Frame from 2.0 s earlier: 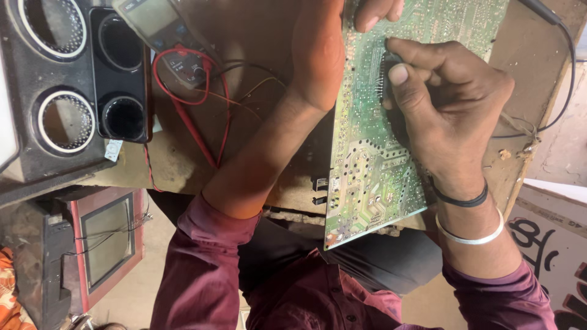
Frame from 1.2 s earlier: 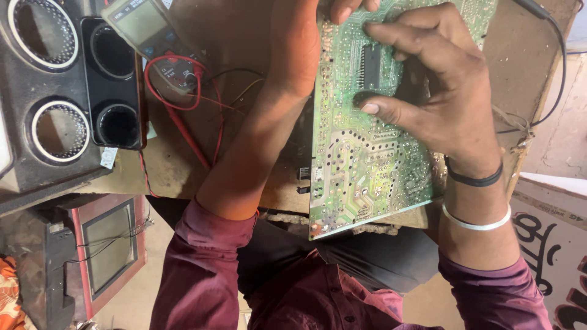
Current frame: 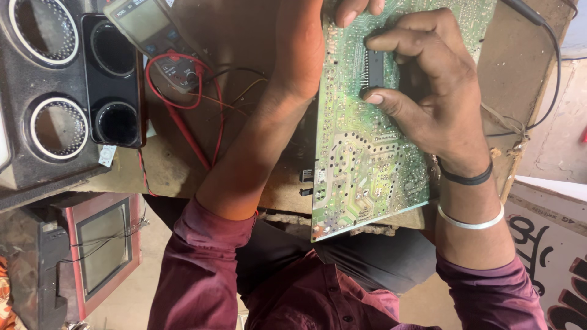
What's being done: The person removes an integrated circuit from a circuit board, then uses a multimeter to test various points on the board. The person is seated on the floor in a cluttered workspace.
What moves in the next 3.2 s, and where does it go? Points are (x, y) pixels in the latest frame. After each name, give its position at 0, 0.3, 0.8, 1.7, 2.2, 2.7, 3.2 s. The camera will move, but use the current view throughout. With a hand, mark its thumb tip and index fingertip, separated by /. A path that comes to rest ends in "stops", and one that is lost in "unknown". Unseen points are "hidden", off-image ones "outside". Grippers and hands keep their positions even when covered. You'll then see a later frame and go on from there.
left hand: outside/(350, 15) outside/(347, 15) outside/(343, 16) outside/(345, 13) outside/(328, 22) stops
right hand: (359, 102)/(376, 43) (358, 101)/(376, 44) (363, 96)/(385, 46) (358, 95)/(378, 50) (362, 96)/(381, 56) stops

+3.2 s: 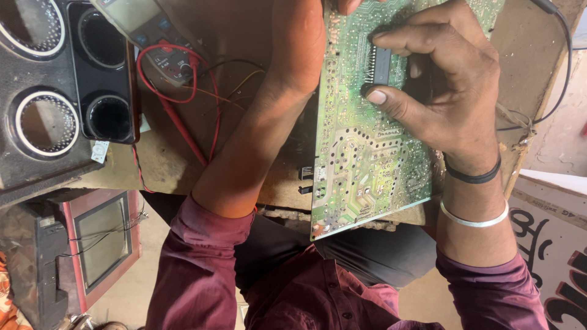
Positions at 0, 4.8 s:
right hand: (365, 94)/(387, 49) (371, 96)/(397, 37)

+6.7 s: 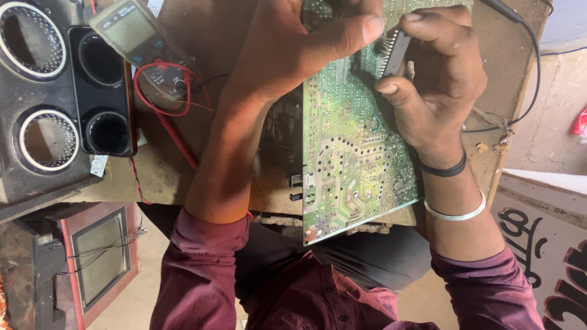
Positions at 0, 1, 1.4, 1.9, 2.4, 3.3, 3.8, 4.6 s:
green circuit board: (372, 92) (380, 100) (382, 111) (404, 153) (417, 178) (403, 159) (397, 150) (387, 140)
black integrated circuit chip: (395, 54) (406, 47) (404, 56) (398, 77) (402, 90) (405, 64) (393, 64) (452, 80)
left hand: (373, 26)/(362, 23) (385, 42)/(377, 34) (386, 51)/(378, 44) (384, 73)/(379, 54) (384, 88)/(381, 73) (363, 30)/(366, 40) outside/(339, 35) outside/(341, 27)
right hand: (383, 93)/(413, 24) (399, 79)/(415, 11) (404, 89)/(407, 22) (399, 111)/(405, 41) (393, 125)/(409, 61) (383, 90)/(420, 38) (373, 89)/(409, 37) (475, 116)/(444, 55)

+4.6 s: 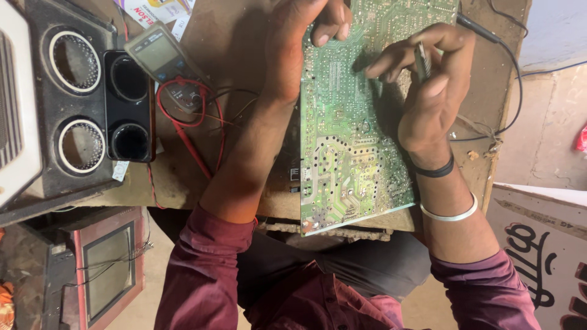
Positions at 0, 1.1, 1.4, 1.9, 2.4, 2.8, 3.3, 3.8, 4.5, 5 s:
green circuit board: (369, 99) (365, 95) (365, 94) (366, 98) (362, 102) (352, 105) (366, 99) stops
black integrated circuit chip: (423, 61) (413, 49) (412, 47) (411, 46) (407, 50) (400, 51) (394, 52) (394, 49) (397, 27) (388, 30)
left hand: outside/(332, 30) outside/(330, 29) outside/(323, 35) outside/(325, 31) outside/(321, 20) (309, 2)/(312, 20) (380, 39)/(376, 25) (373, 53)/(372, 36) (387, 43)/(379, 44) (387, 47)/(381, 39)
right hand: (442, 84)/(416, 46) (454, 53)/(398, 56) (453, 50)/(398, 49) (450, 48)/(398, 50) (446, 47)/(394, 51) (419, 59)/(424, 32) (392, 81)/(409, 37) (398, 75)/(416, 27) (411, 42)/(415, 10) (395, 44)/(402, 11)

